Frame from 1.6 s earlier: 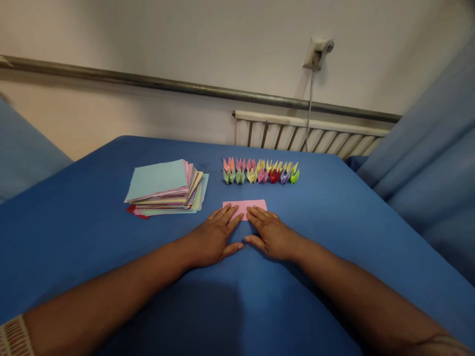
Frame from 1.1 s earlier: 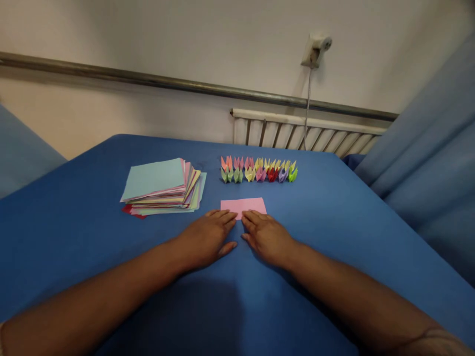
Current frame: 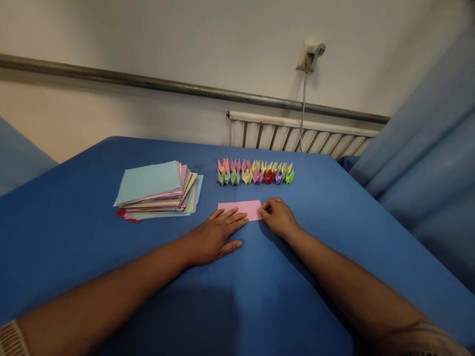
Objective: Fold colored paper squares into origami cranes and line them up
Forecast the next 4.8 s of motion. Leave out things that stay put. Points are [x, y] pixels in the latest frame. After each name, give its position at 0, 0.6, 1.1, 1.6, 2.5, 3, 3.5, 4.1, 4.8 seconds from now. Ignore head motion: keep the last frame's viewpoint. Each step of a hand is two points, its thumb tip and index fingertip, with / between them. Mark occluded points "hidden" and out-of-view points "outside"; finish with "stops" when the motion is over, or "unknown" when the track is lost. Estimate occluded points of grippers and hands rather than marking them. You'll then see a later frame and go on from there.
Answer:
pink origami paper: [240, 211] [240, 212] [240, 214] [239, 214] [240, 214] [242, 214] [241, 212] [231, 198] [231, 200]
right hand: [261, 208]/[263, 209] [257, 207]/[261, 211] [260, 210]/[262, 211] [249, 222]/[241, 214] [256, 217]/[258, 218] [255, 211]/[264, 202] [248, 215]/[254, 209] [247, 196]/[248, 200] [244, 199]/[244, 198]

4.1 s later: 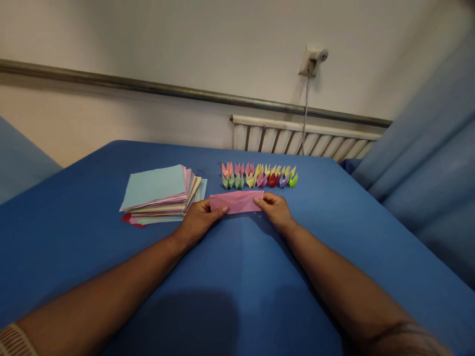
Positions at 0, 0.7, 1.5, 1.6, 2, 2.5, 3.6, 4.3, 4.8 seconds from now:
left hand: [230, 208]/[231, 203] [230, 205]/[228, 209] [223, 201]/[222, 209] [222, 201]/[219, 211] [228, 205]/[228, 204] [228, 209]/[225, 212] [233, 209]/[230, 212] [235, 215]/[230, 207] [230, 209]/[228, 200]
right hand: [253, 199]/[253, 203] [250, 202]/[250, 202] [253, 200]/[256, 205] [254, 200]/[256, 205] [253, 202]/[252, 206] [245, 210]/[243, 208] [246, 209]/[246, 203] [243, 208]/[248, 210] [247, 206]/[252, 207]

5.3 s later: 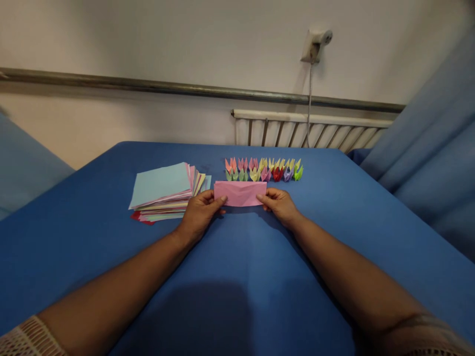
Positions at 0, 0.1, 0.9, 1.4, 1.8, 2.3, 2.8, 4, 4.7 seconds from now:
pink origami paper: [240, 194] [239, 195] [243, 203] [247, 206] [246, 205] [244, 209] [242, 205] [256, 224] [257, 218]
left hand: [230, 198]/[226, 201] [230, 198]/[226, 200] [242, 212]/[240, 201] [242, 211]/[235, 210] [238, 210]/[232, 210] [238, 205]/[234, 206] [234, 202]/[232, 199] [257, 231]/[263, 211] [247, 248]/[259, 228]
right hand: [256, 196]/[261, 202] [255, 198]/[258, 203] [245, 208]/[245, 204] [242, 212]/[241, 203] [250, 218]/[244, 202] [246, 206]/[251, 212] [249, 202]/[250, 209] [260, 241]/[250, 223] [271, 235]/[258, 224]

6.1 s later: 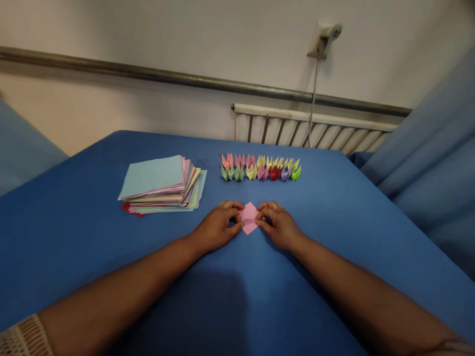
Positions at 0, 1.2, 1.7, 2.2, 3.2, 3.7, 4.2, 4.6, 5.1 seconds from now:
left hand: [243, 224]/[241, 228] [254, 236]/[250, 228] [235, 217]/[246, 217] [248, 233]/[247, 220] [237, 221]/[238, 223] [236, 221]/[239, 220] [233, 224]/[239, 220] [232, 215]/[234, 214] [236, 221]/[237, 224]
right hand: [258, 222]/[256, 222] [262, 216]/[256, 217] [261, 217]/[253, 205] [255, 227]/[245, 219] [249, 216]/[251, 219] [252, 217]/[254, 219] [251, 221]/[245, 220] stops

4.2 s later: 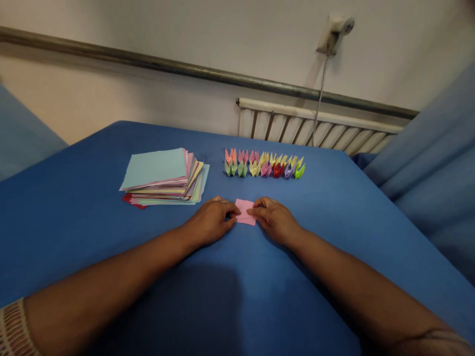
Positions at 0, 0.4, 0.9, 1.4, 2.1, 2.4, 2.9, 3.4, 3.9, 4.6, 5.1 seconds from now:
left hand: [236, 218]/[242, 215] [234, 209]/[236, 209] [239, 216]/[240, 218] [240, 217]/[247, 216] [240, 222]/[240, 221] [243, 224]/[244, 223] [237, 223]/[242, 221] [244, 227]/[247, 220] [242, 222]/[239, 223] [239, 213]/[238, 211] [237, 212]/[239, 211]
right hand: [254, 216]/[247, 215] [254, 217]/[247, 215] [255, 216]/[246, 213] [254, 217]/[247, 211] [256, 216]/[248, 212] [256, 219]/[244, 213] [257, 224]/[246, 215] [249, 223]/[246, 217] [248, 226]/[245, 218] [249, 212]/[249, 216] [252, 210]/[253, 213]

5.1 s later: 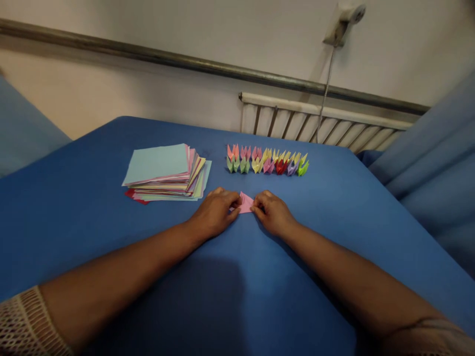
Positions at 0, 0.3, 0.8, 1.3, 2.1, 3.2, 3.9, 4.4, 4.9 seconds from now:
left hand: [239, 209]/[241, 208] [240, 215]/[247, 213] [239, 222]/[247, 214] [240, 228]/[249, 211] [237, 209]/[241, 208] [241, 203]/[235, 195] [241, 205]/[234, 198] [249, 195]/[242, 181] [253, 200]/[247, 186]
right hand: [254, 207]/[254, 210] [257, 213]/[248, 213] [255, 221]/[245, 212] [259, 218]/[250, 213] [260, 208]/[256, 202] [251, 214]/[243, 208] [250, 215]/[243, 209] [258, 198]/[262, 188] [252, 202]/[259, 207]

